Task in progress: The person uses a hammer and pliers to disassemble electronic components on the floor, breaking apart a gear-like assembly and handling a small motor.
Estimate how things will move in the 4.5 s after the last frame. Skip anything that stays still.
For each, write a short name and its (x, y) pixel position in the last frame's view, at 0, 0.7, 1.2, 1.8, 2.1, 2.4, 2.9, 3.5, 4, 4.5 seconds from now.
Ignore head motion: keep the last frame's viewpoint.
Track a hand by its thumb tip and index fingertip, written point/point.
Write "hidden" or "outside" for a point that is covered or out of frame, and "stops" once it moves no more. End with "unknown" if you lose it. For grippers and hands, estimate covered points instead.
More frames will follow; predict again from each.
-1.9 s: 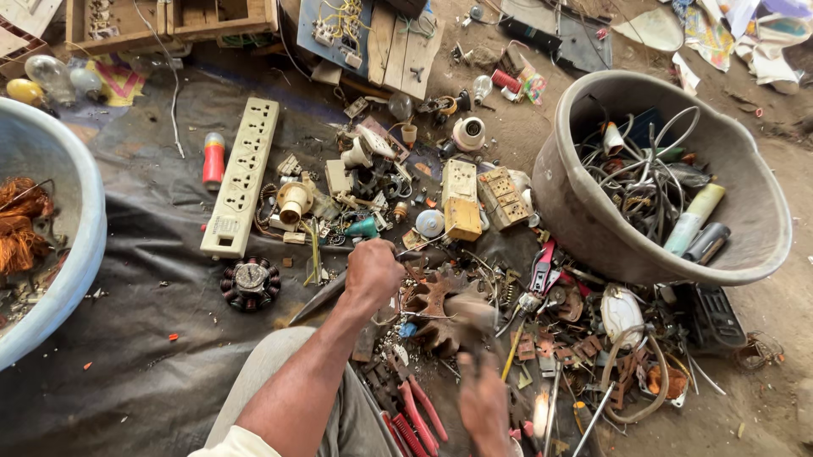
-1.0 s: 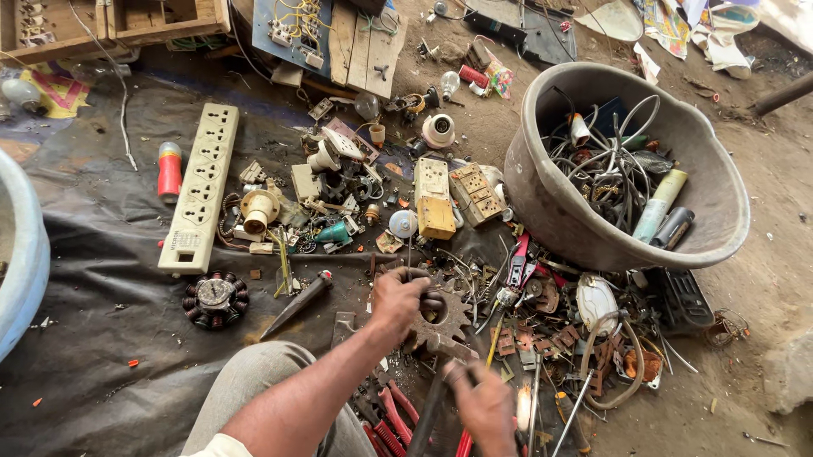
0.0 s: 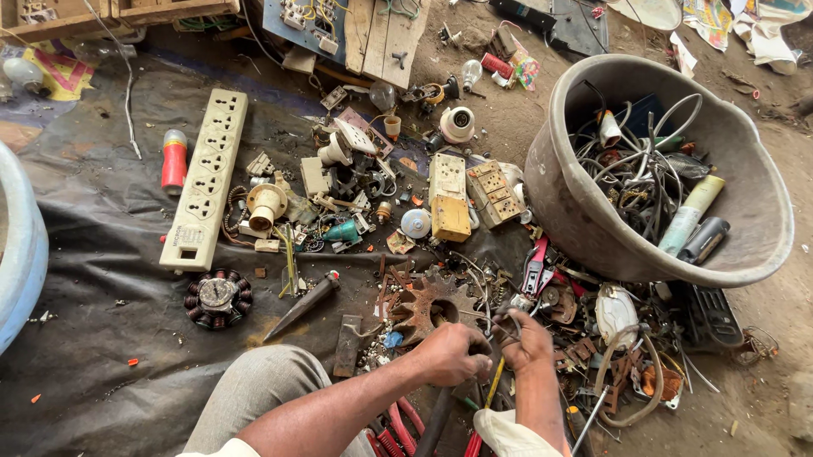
small metal part with tangled wire: (495, 333) (493, 336) (496, 335) (515, 353) (549, 385) (667, 410) (492, 367) (451, 315) (431, 295) (445, 297)
left hand: (487, 363)/(489, 360) (485, 360)/(486, 362) (486, 360)/(486, 361) (472, 308)/(477, 286) (485, 369)/(465, 354) (424, 286)/(439, 285) (488, 382)/(493, 368) (447, 310)/(445, 312) (428, 290)/(420, 297) (439, 286)/(435, 313)
right hand: (513, 309)/(505, 305) (510, 316)/(506, 313) (514, 313)/(512, 308) (520, 342)/(517, 333) (544, 391)/(545, 377) (646, 413)/(646, 403) (500, 378)/(494, 366) (509, 392)/(497, 387) (559, 385)/(551, 384) (506, 370)/(510, 351)

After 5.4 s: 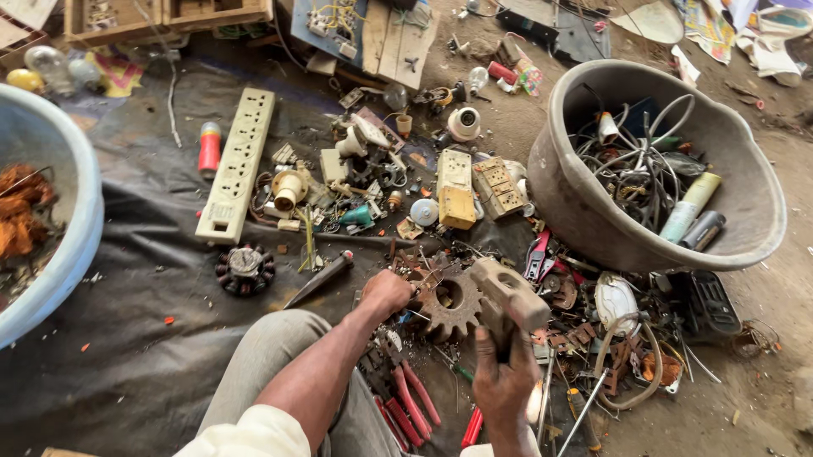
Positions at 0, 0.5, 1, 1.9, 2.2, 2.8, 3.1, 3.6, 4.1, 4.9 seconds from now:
hammer with dark handle: (506, 311) (494, 297) (486, 299) (449, 307) (461, 298) (502, 307) (454, 307) (452, 305) (455, 310) (465, 347)
small metal part with tangled wire: (422, 287) (422, 289) (424, 292) (422, 297) (425, 294) (426, 289) hidden hidden hidden (467, 322)
left hand: (405, 290)/(395, 297) (403, 294)/(402, 301) (406, 294)/(400, 300) (411, 291)/(408, 298) (408, 290)/(407, 297) (409, 290)/(410, 300) (412, 290)/(410, 296) (410, 293)/(409, 295) (409, 287)/(409, 295) (452, 314)/(458, 319)
right hand: (485, 334)/(493, 327) (483, 320)/(498, 302) (479, 326)/(489, 313) (443, 327)/(463, 310) (457, 328)/(471, 309) (483, 334)/(492, 319) (451, 327)/(469, 305) (453, 331)/(471, 309) (449, 342)/(466, 322) (473, 325)/(465, 328)

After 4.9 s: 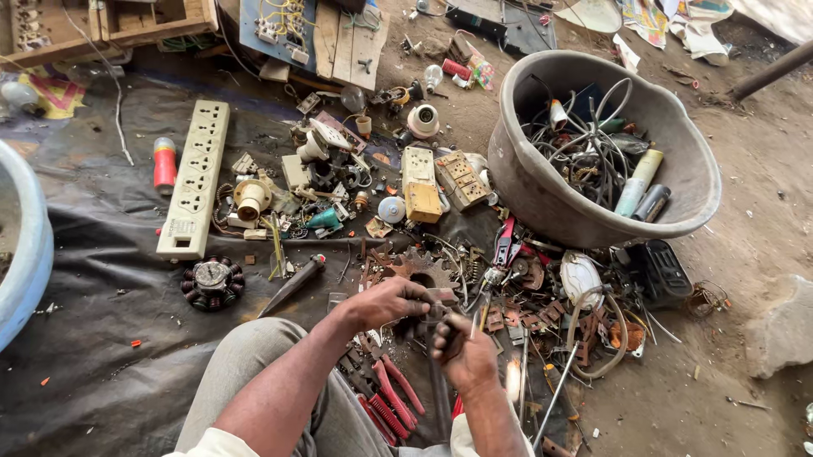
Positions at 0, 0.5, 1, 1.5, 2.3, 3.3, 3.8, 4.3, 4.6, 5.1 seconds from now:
small metal part with tangled wire: (445, 315) (452, 319) (426, 402) (446, 373) (434, 359) (471, 345) (464, 345) (459, 357) (461, 369) (473, 371)
left hand: (429, 308)/(435, 312) (409, 328)/(418, 331) (402, 393)/(414, 387) (434, 372)/(441, 368) (412, 360)/(411, 355) (454, 351)/(466, 354) (421, 325)/(423, 321) (423, 361)/(437, 348) (420, 385)/(445, 365) (444, 395)/(462, 371)
right hand: (451, 317)/(444, 320) (463, 337)/(460, 323) (447, 411)/(437, 408) (467, 375)/(456, 369) (450, 363)/(439, 357) (475, 343)/(468, 331) (478, 341)/(474, 330) (483, 340)/(483, 333) (483, 348)/(482, 339) (480, 344)/(475, 336)

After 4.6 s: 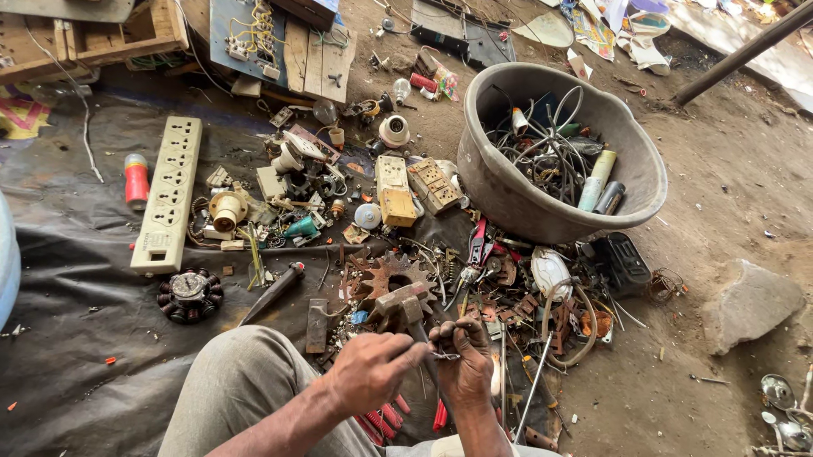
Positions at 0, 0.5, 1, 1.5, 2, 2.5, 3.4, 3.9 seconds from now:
small metal part with tangled wire: (442, 350) (453, 352) (429, 333) (421, 329) (419, 324) (420, 326) (428, 325) (467, 308)
left hand: (403, 367)/(426, 345) (426, 374)/(443, 350) (408, 341)/(415, 324) (401, 318)/(402, 316) (394, 318)/(397, 323) (406, 336)/(414, 345) (406, 315)/(411, 327) (371, 280)/(375, 291)
right hand: (463, 331)/(461, 323) (459, 328)/(454, 320) (455, 329)/(455, 320) (442, 327)/(436, 319) (444, 326)/(440, 318) (452, 324)/(449, 315) (450, 322)/(441, 315) (484, 313)/(481, 303)

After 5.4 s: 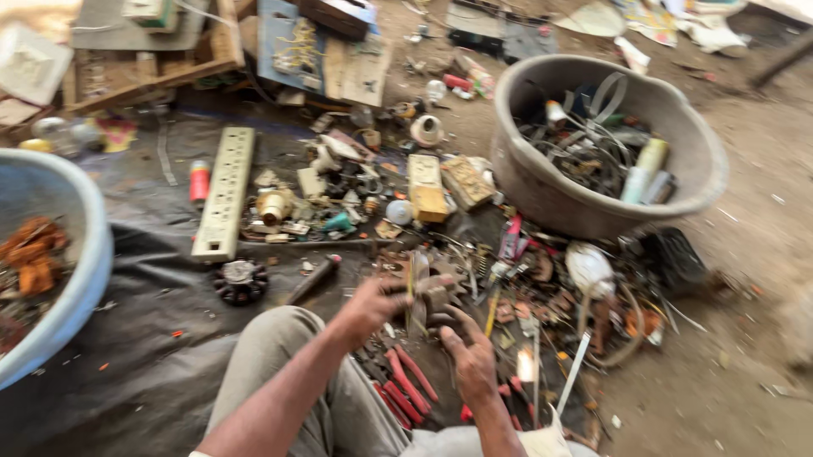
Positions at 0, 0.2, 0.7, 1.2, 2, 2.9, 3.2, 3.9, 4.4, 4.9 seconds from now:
narrow yellow-green circuit board: (413, 289) (426, 306) (419, 298) (433, 313) (467, 251) (470, 259) (474, 258) hidden hidden hidden
left hand: (411, 297)/(416, 292) (430, 316)/(434, 310) (427, 313)/(431, 320) (430, 326)/(432, 326) (417, 307)/(418, 303) (417, 308)/(418, 305) (417, 310)/(416, 307) (416, 302)/(414, 297) (423, 315)/(432, 296) (478, 393)/(467, 347)
right hand: (444, 329)/(441, 312) (435, 334)/(434, 322) (431, 336)/(435, 332) (442, 350)/(443, 344) (469, 271)/(478, 263) (474, 273)/(482, 271) (480, 273)/(488, 271) (511, 315)/(531, 302) (443, 338)/(459, 320) (433, 351)/(407, 320)

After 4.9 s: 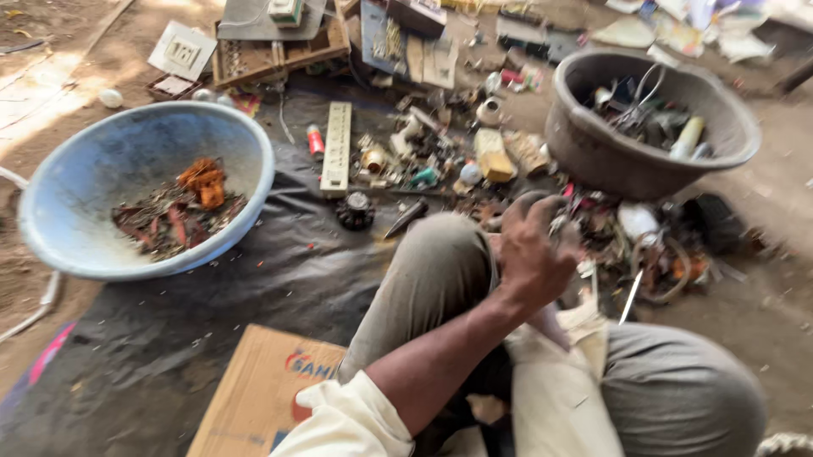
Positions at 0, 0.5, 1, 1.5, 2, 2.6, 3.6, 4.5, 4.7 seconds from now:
red-handled pliers: (476, 283) (476, 283) (476, 283) (476, 283) (476, 283) (476, 283) (476, 283) (481, 264) (501, 248)
small dark electrical component: hidden hidden hidden (393, 164) (428, 180) (402, 172) (479, 204) (452, 210) (452, 201)
left hand: (569, 222)/(557, 197) (397, 158)/(394, 145) (377, 153)/(379, 150) (394, 175)/(396, 173) (425, 176)/(431, 175) (397, 186)/(407, 169) (478, 199)/(483, 202) (444, 203)/(454, 199) (448, 197)/(452, 191)
right hand: (523, 218)/(500, 199) (433, 258)/(413, 256) (488, 265)/(494, 256) (466, 280)/(468, 262) (465, 245)/(466, 239) (450, 244)/(448, 239) (484, 205)/(482, 199) (487, 276)/(488, 286) (501, 271)/(494, 262)

